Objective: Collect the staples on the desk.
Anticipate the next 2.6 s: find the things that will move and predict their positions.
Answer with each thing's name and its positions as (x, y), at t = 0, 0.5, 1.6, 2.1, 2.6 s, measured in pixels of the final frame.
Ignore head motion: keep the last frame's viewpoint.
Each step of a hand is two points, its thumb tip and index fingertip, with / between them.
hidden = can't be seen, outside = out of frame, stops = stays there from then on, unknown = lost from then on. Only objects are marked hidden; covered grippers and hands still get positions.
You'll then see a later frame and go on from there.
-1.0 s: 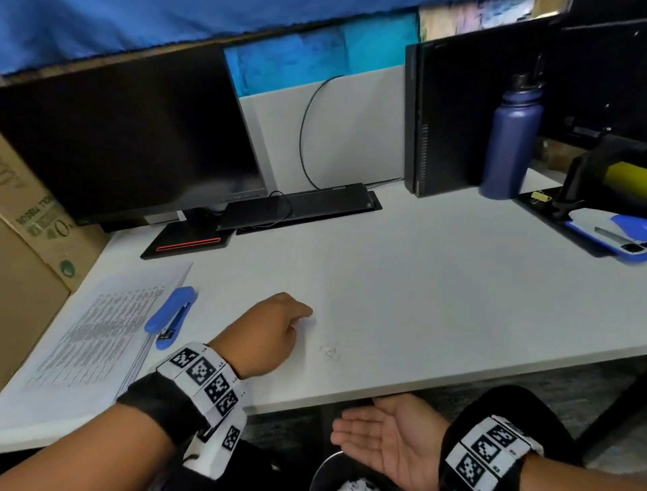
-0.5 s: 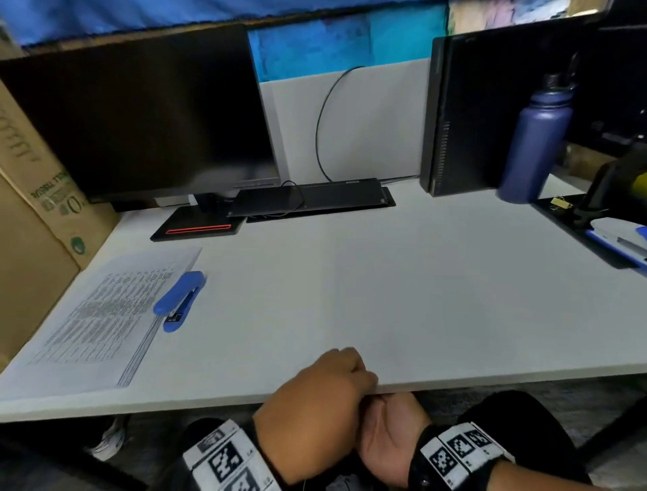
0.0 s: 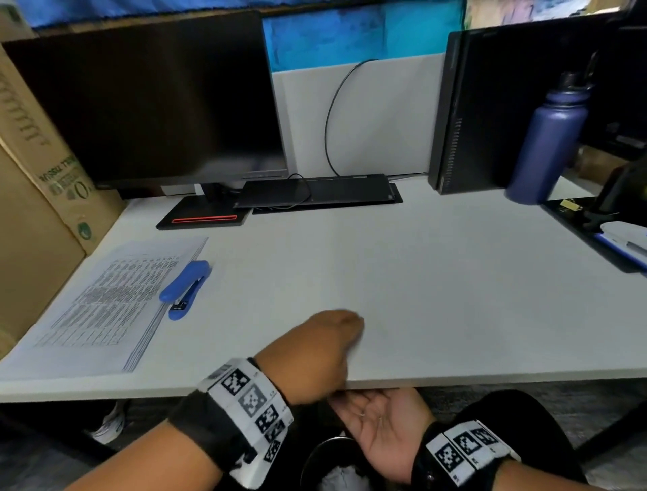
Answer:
small pile of loose staples: (368, 393) (381, 422) hidden hidden hidden
left hand: (335, 350)/(360, 322) (309, 340)/(293, 298) (254, 316)/(244, 303) stops
right hand: (365, 361)/(338, 365) (363, 348)/(332, 377) (335, 426)/(338, 451) (330, 436)/(324, 446) (323, 428)/(324, 428)

